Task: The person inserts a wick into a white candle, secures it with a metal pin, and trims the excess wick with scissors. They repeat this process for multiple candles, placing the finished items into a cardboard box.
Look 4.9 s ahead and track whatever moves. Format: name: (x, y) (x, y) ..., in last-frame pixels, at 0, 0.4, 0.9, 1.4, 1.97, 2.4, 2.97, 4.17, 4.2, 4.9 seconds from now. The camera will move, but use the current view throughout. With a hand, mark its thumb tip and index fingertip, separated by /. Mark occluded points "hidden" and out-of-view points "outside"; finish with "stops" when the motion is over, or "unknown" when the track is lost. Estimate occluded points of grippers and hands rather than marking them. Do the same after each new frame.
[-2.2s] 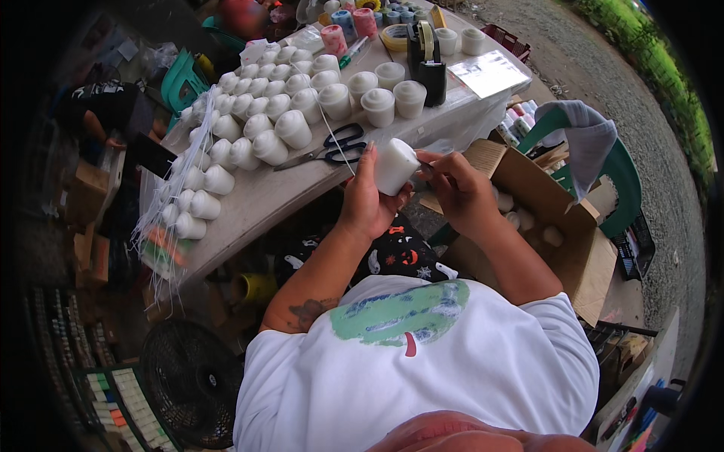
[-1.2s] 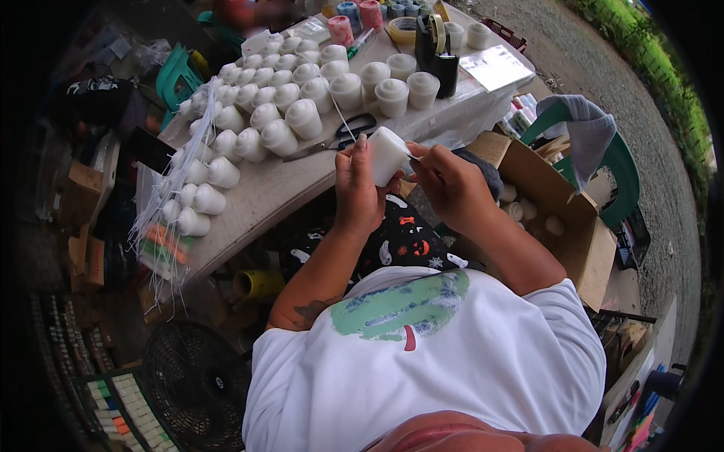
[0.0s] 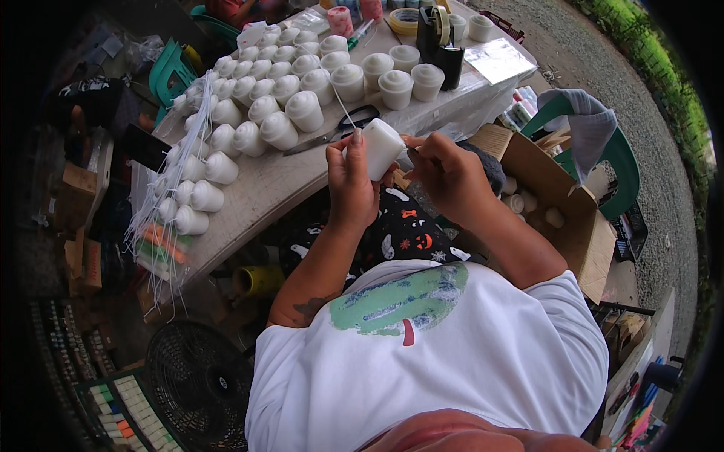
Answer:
white candle: (381, 148) (381, 147) (361, 160) (239, 190) (244, 178) stops
white wick string: (343, 105) (343, 105) (343, 105) (343, 105) (343, 105) (328, 177) (327, 211) hidden hidden (312, 254)
red-handled cutter tool: (411, 149) (410, 148) (422, 131) (494, 64) (474, 66) stops
left hand: (350, 133)/(360, 139) (347, 131)/(360, 137) (341, 143)/(341, 143) (254, 195)/(236, 171) (263, 186)/(212, 187) (301, 172)/(328, 160) (205, 194)/(214, 174) (170, 275)/(173, 270) (170, 276)/(173, 270) (206, 253)/(203, 246)
right hand: (411, 169)/(422, 160) (411, 168)/(417, 157) (423, 144)/(434, 144) (503, 30)/(498, 31) (356, 135)/(351, 122) (372, 219)/(358, 212) (439, 245)/(433, 246) (378, 141)/(362, 143) (380, 142)/(364, 145) (457, 189)/(448, 178)

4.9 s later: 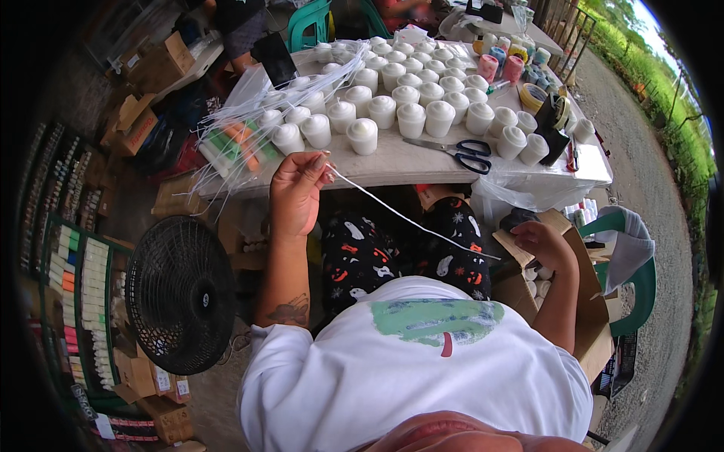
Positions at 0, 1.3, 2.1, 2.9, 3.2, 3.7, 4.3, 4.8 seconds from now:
white wick string: (407, 219) (435, 270) (455, 236) (443, 237) (445, 235) (409, 252) (449, 183) (448, 191)
left hand: (315, 162)/(316, 156) (342, 226)/(337, 217) (452, 209)/(465, 203) (447, 207)/(444, 209) (446, 208)/(444, 202) (451, 197)/(454, 192) (447, 187)/(447, 183) (441, 180)/(439, 178)
right hand: (518, 244)/(515, 233) (534, 257)/(524, 243) (468, 200)/(456, 200) (458, 219)/(455, 204) (460, 208)/(457, 198) (468, 198)/(466, 193) (461, 190)/(457, 184) (453, 192)/(449, 190)

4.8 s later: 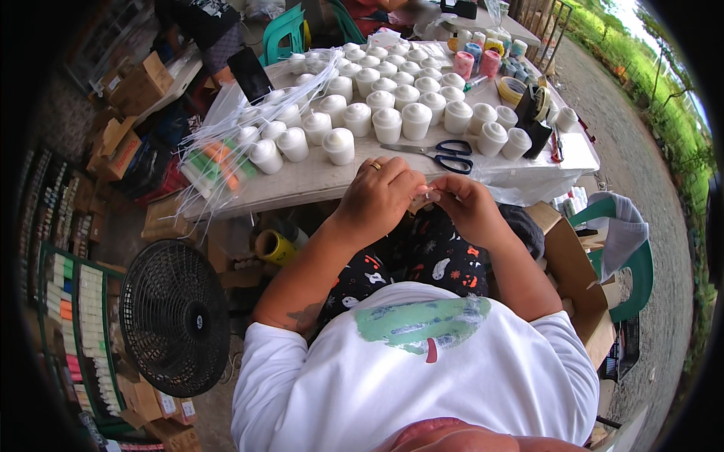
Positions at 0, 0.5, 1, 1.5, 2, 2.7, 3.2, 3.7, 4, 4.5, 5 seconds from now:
white wick string: (428, 194) (406, 232) (407, 236) (406, 236) (408, 228) (399, 234) (402, 238) (404, 229) (404, 224) (401, 220) (402, 218)
left hand: (418, 185)/(416, 183) (407, 178)/(417, 167) (406, 176)/(413, 169) (407, 178)/(407, 184) (407, 181)/(399, 187) (398, 168)/(388, 178) (408, 175)/(401, 176) (399, 178)/(401, 171) (401, 178)/(408, 169) (394, 176)/(398, 167) (393, 175)/(397, 169)
right hand: (433, 195)/(429, 193) (421, 183)/(415, 184) (421, 190)/(418, 181) (413, 195)/(414, 186) (421, 189)/(408, 189) (424, 183)/(424, 177) (421, 183)/(417, 180) (417, 188)/(410, 182) (417, 186)/(412, 178) (416, 176)/(405, 180) (415, 176)/(402, 176)

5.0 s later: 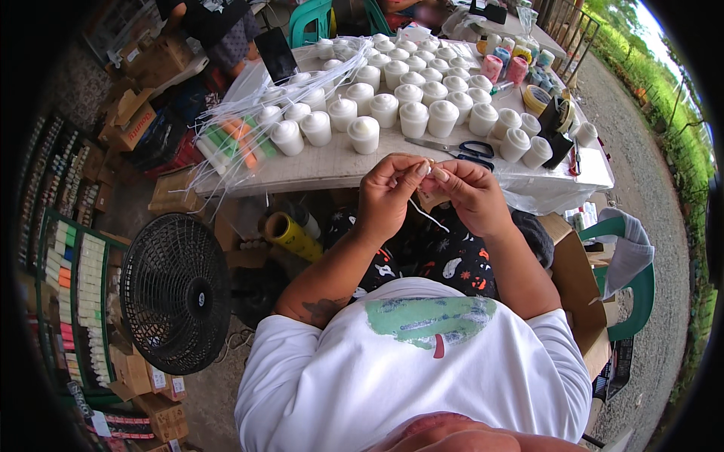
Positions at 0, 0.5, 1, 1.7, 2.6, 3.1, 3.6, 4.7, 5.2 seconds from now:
white wick string: (424, 214) (425, 215) (423, 225) (410, 264) (416, 216) (426, 216) (390, 234) (446, 235) (506, 193)
left hand: (420, 169)/(425, 164) (420, 173)/(425, 168) (424, 168)/(421, 169) (424, 209)/(423, 213) (405, 225)/(411, 228) (340, 233)/(344, 233) (318, 224)/(321, 220) (383, 264)/(384, 260) (375, 144)/(350, 114)
right hand: (441, 173)/(428, 172) (440, 174)/(426, 172) (441, 178)/(445, 170) (436, 220)/(434, 211) (426, 210)/(393, 215) (522, 187)/(508, 179) (548, 189)/(532, 179) (578, 179)/(563, 158) (501, 172)/(492, 173)

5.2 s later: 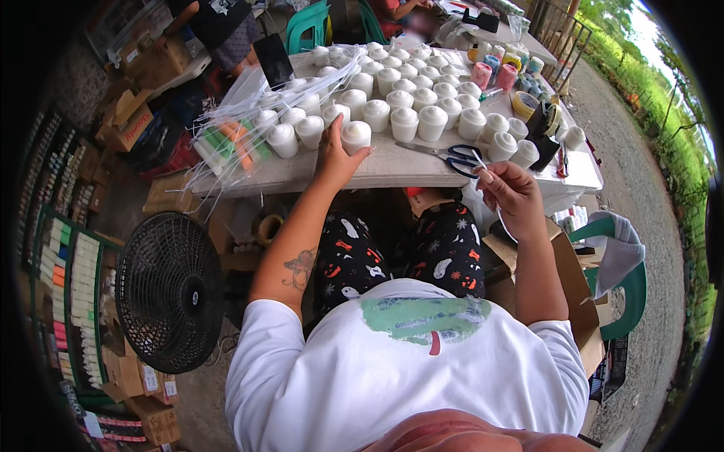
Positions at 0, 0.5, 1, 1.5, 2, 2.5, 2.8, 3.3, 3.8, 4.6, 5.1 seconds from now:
white candle: (356, 137) (374, 161) (378, 170) (378, 168) (382, 167) (394, 174) (384, 169) (390, 172) (393, 174) (338, 140) (343, 138)
white wick string: (492, 192) (423, 178) (407, 188) (407, 187) (419, 192) (419, 192) (416, 187) (414, 190) (418, 194) (470, 192) (438, 194)
left hand: (367, 148)/(344, 119) (357, 149)/(366, 141) (348, 153)/(375, 152) (350, 154)/(374, 148) (359, 156)/(378, 150) (374, 164)/(389, 154) (369, 162)/(377, 149) (378, 164)/(382, 153) (379, 165)/(382, 154) (349, 137)/(331, 123) (394, 175)/(382, 161)
right hand: (487, 172)/(479, 173) (439, 189)/(440, 182) (426, 202)/(428, 196) (426, 203)/(428, 197) (422, 205)/(432, 180) (422, 199)/(428, 194) (427, 204)/(433, 194) (422, 202)/(427, 193) (429, 207)/(433, 200) (475, 197)/(473, 199) (461, 206)/(463, 201)

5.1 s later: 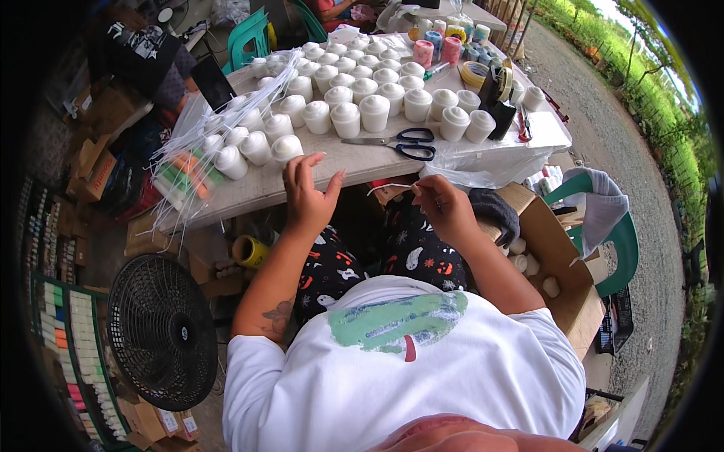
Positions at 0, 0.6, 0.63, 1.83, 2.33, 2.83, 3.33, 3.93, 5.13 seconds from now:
white candle: (286, 149) (286, 149) (286, 149) (286, 149) (286, 149) (290, 144) (291, 165) (286, 162) (266, 158)
white wick string: (391, 185) (337, 178) (337, 181) (331, 162) hidden hidden hidden hidden hidden
thin metal rod: hidden hidden hidden (503, 10) (441, 114) (366, 186) (361, 176) (358, 193) (363, 180)
left hand: (343, 175)/(328, 164) (321, 157)/(329, 159) (323, 155)/(330, 156) (329, 144)/(346, 149) (336, 27)/(316, 27) (306, 150)/(274, 135) (313, 173)/(277, 147) (255, 151)/(294, 147) (234, 153)/(270, 141)
right hand: (418, 192)/(419, 188) (455, 74)/(453, 74) (464, 73)/(463, 75) (488, 37)/(488, 37) (469, 165)/(468, 159) (409, 223)/(399, 208) (435, 205)/(415, 190) (419, 218)/(403, 204) (412, 215)/(400, 197)

